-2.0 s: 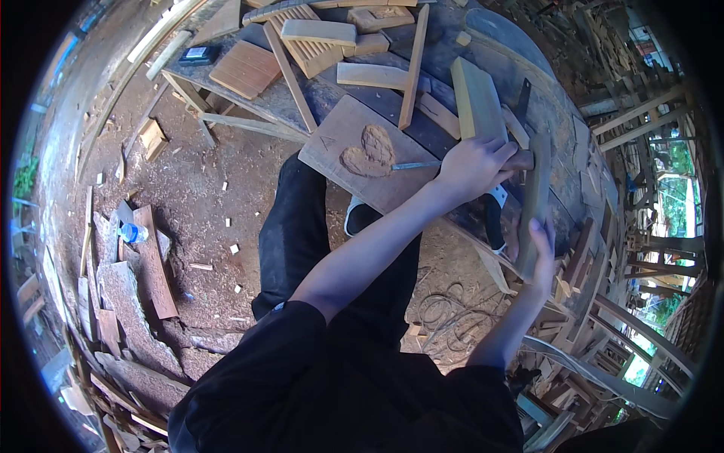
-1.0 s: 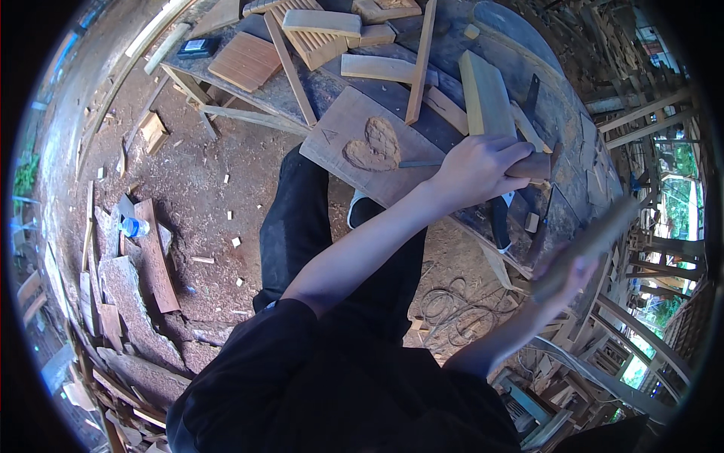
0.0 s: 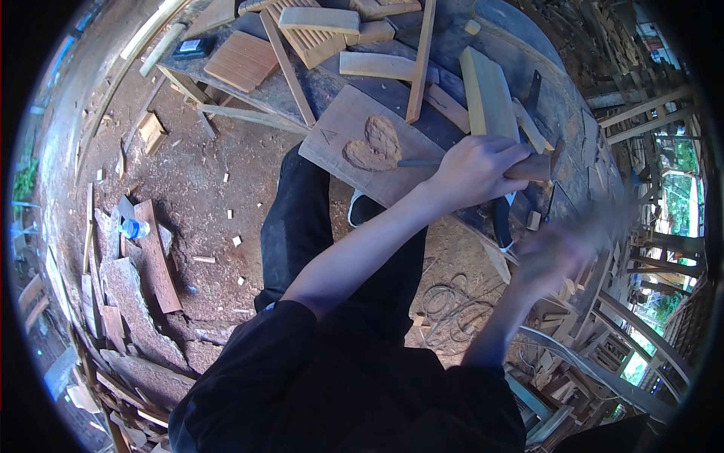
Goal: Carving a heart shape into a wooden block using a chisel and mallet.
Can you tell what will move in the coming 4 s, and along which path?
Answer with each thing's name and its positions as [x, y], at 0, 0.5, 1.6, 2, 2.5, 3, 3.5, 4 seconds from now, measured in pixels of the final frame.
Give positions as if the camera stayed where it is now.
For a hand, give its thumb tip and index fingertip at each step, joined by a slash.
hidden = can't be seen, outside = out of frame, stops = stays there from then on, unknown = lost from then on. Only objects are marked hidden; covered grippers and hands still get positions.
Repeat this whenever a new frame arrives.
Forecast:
wooden-handled chisel: [525, 169] [528, 169] [524, 189] [518, 260] [522, 178] [513, 157] [510, 143] [516, 143]
long wooden block mallet: [579, 240] [572, 234] [515, 245] [402, 278] [414, 268] [420, 260] [427, 252] [598, 186]
left hand: [521, 180]/[527, 150] [520, 183]/[527, 153] [522, 204]/[526, 176] [511, 282]/[529, 247] [522, 192]/[523, 156] [513, 173]/[510, 135] [514, 158]/[505, 123] [515, 163]/[511, 128]
right hand: [584, 246]/[588, 222] [596, 256]/[586, 228] [522, 257]/[506, 244] [425, 259]/[405, 237] [421, 255]/[411, 234] [424, 254]/[417, 233] [424, 255]/[427, 225] [592, 210]/[599, 165]

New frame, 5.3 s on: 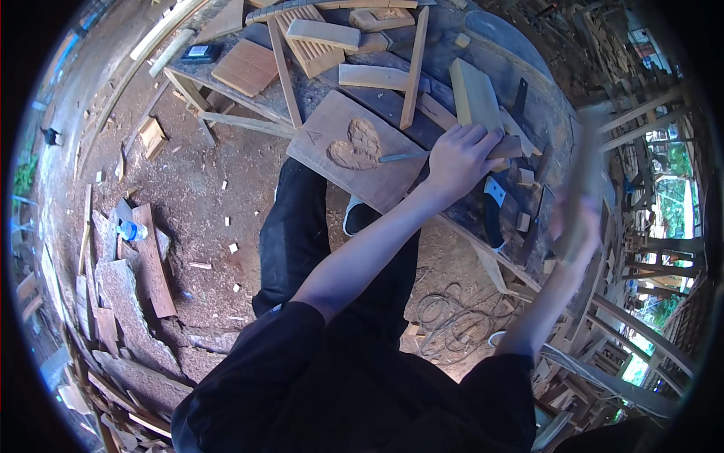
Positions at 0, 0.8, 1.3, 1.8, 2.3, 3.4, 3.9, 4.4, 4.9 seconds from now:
wooden-handled chisel: [503, 147] [515, 194] [485, 177] [494, 136] [488, 131] [496, 114] [502, 122] [488, 114] [481, 107]
long wooden block mallet: [580, 187] [409, 269] [399, 259] [401, 259] [407, 257] [606, 168] [604, 186] [562, 180] [620, 168]
left hand: [498, 161]/[498, 136] [515, 208]/[515, 175] [488, 187]/[478, 163] [496, 144]/[482, 123] [488, 133]/[475, 114] [493, 128]/[482, 108] [502, 132]/[490, 114] [490, 117]/[472, 106] [481, 102]/[467, 97]
right hand: [583, 198]/[569, 190] [423, 250]/[411, 233] [398, 245]/[403, 221] [391, 255]/[403, 224] [396, 253]/[407, 222] [610, 168]/[604, 142] [616, 189]/[596, 164] [569, 186]/[564, 161] [615, 176]/[596, 137]

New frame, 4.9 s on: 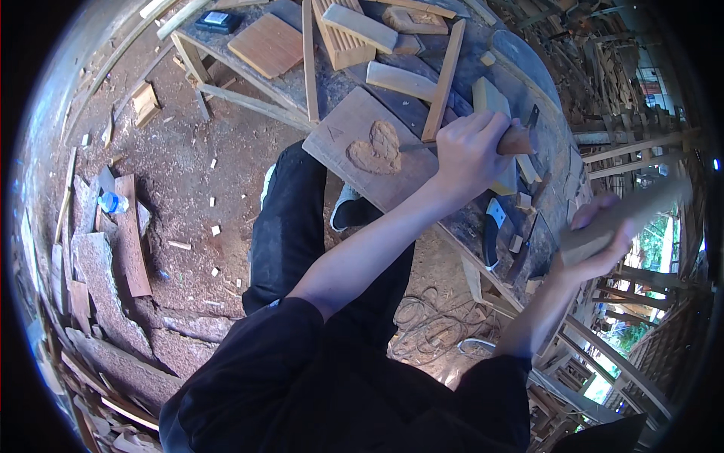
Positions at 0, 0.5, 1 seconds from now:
wooden-handled chisel: [511, 140] [526, 153] [524, 142]
long wooden block mallet: [622, 221] [611, 214] [592, 218]
left hand: [512, 135]/[501, 129] [520, 147]/[518, 136] [515, 142]/[512, 133]
right hand: [617, 228]/[607, 188] [618, 218]/[609, 196] [592, 201]/[584, 190]

